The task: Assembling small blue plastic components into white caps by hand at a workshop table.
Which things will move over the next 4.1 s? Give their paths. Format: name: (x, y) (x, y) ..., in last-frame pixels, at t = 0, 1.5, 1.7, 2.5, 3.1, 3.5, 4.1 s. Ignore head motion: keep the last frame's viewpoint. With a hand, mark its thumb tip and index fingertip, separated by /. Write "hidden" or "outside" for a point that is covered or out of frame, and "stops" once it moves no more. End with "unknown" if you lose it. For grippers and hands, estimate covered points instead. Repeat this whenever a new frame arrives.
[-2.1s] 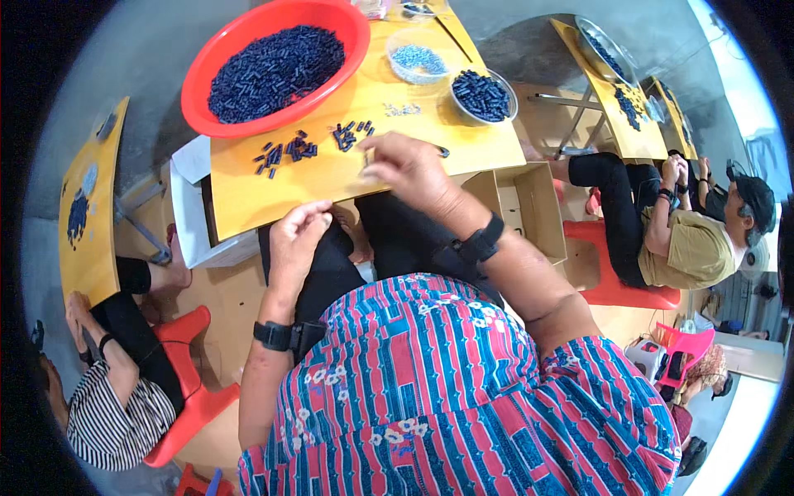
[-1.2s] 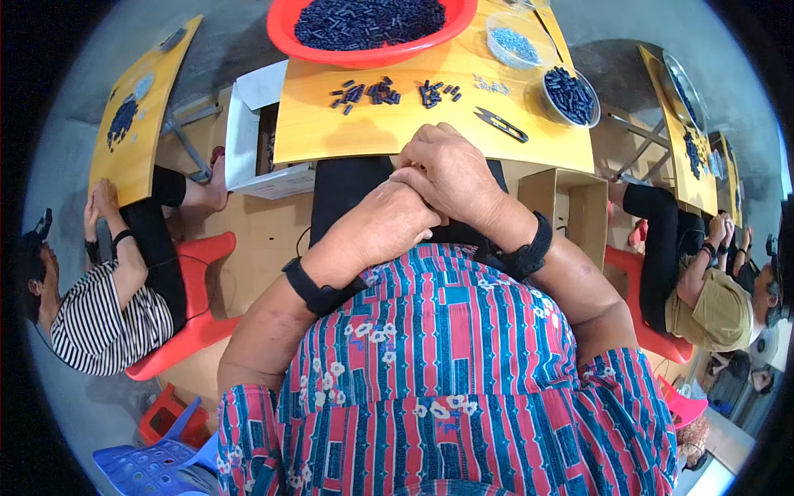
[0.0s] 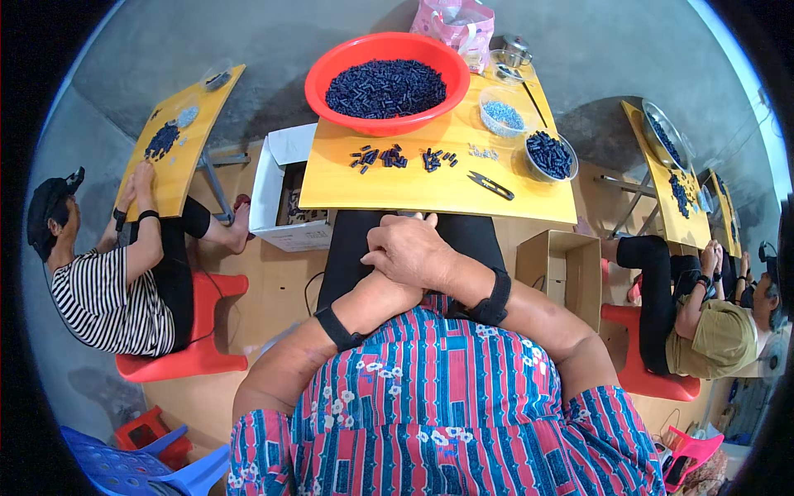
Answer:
left hand: (423, 264)/(432, 243) (426, 264)/(432, 251) (434, 259)/(440, 247) (427, 271)/(434, 264) (403, 275)/(381, 276) (405, 278)/(382, 280) (412, 267)/(401, 269)
right hand: (372, 258)/(383, 248) (361, 259)/(378, 252) (360, 257)/(375, 253) (356, 262)/(375, 262) (457, 196)/(460, 190) (450, 191)/(450, 182) (450, 199)/(450, 194)

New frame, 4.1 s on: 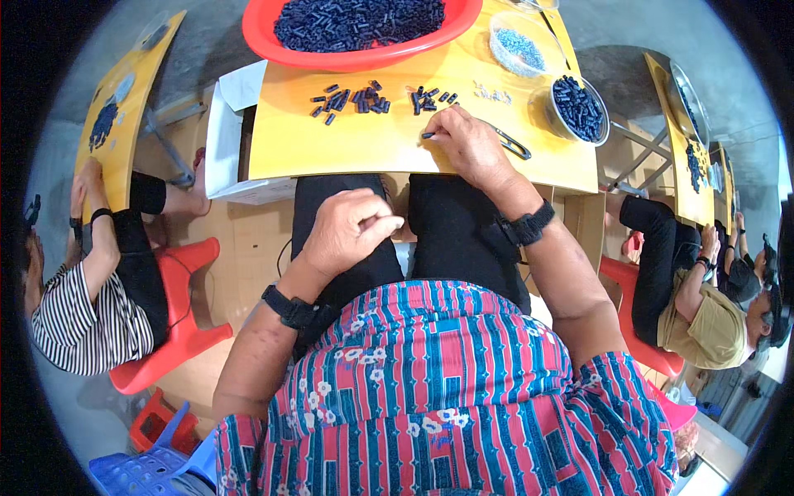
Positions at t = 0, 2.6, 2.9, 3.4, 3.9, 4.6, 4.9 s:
dark blue plastic tube: (428, 135) (391, 209) (395, 213) (397, 215) (399, 215) (396, 210) (400, 193)
left hand: (394, 222)/(381, 224) (390, 216)/(386, 210) (395, 221)/(390, 214) (396, 224)/(392, 216) (396, 224)/(394, 217) (395, 218)/(392, 211) (398, 202)/(393, 195)
right hand: (438, 138)/(438, 132) (452, 135)/(449, 131) (459, 121)/(458, 119) (458, 117)/(454, 113) (455, 122)/(450, 115) (462, 123)/(461, 123) (465, 132)/(464, 130)

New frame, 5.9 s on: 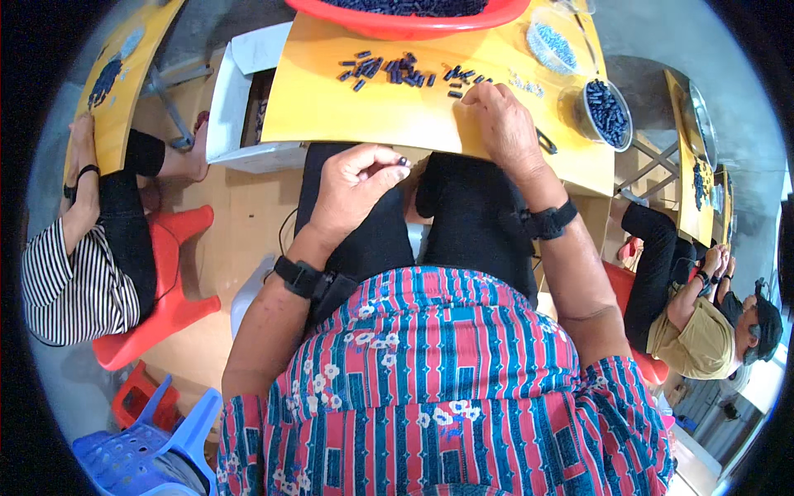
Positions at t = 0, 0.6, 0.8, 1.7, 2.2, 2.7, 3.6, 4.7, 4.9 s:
dark blue plastic tube: (403, 161) (396, 170) (399, 172) (398, 174) (397, 175) (396, 179) (398, 170) (397, 148) (401, 152)
right hand: (479, 105)/(475, 98) (546, 98)/(537, 97) (528, 95)/(528, 92) (520, 100)/(521, 94) (523, 99)/(521, 94) (503, 87)/(492, 79) (498, 86)/(502, 84) (414, 152)/(413, 153) (419, 152)/(414, 147)

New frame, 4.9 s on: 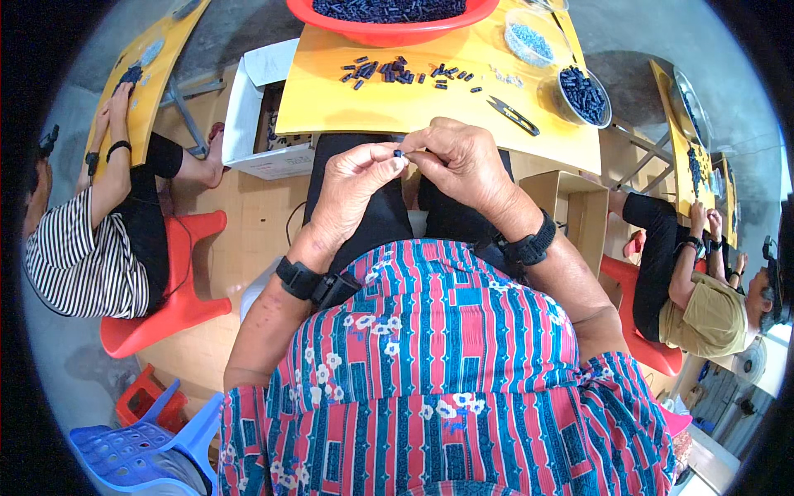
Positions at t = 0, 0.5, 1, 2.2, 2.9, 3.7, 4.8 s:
dark blue plastic tube: (398, 154) (392, 151) (406, 165) (409, 162) hidden hidden (405, 168)
left hand: (396, 160)/(404, 156) (388, 159)/(396, 156) (406, 174)/(404, 174) (410, 172)/(409, 172) (406, 173)/(406, 172) (404, 173)/(405, 169) (404, 178)/(405, 177)
right hand: (415, 152)/(410, 146) (417, 158)/(403, 148) (423, 167)/(416, 161) (421, 155)/(415, 152) (427, 169)/(406, 157) (416, 164)/(407, 158) (441, 145)/(429, 145)

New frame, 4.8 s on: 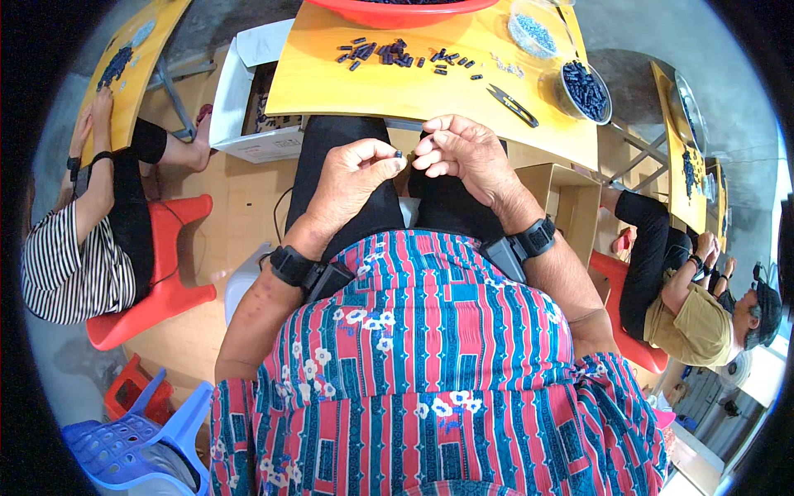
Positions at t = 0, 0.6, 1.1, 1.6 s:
small dark blue plastic component: (426, 135) (421, 142) (416, 148) (414, 148)
right hand: (437, 131)/(424, 130) (428, 130)/(412, 128) (422, 136)/(407, 132) (420, 140)/(408, 133)

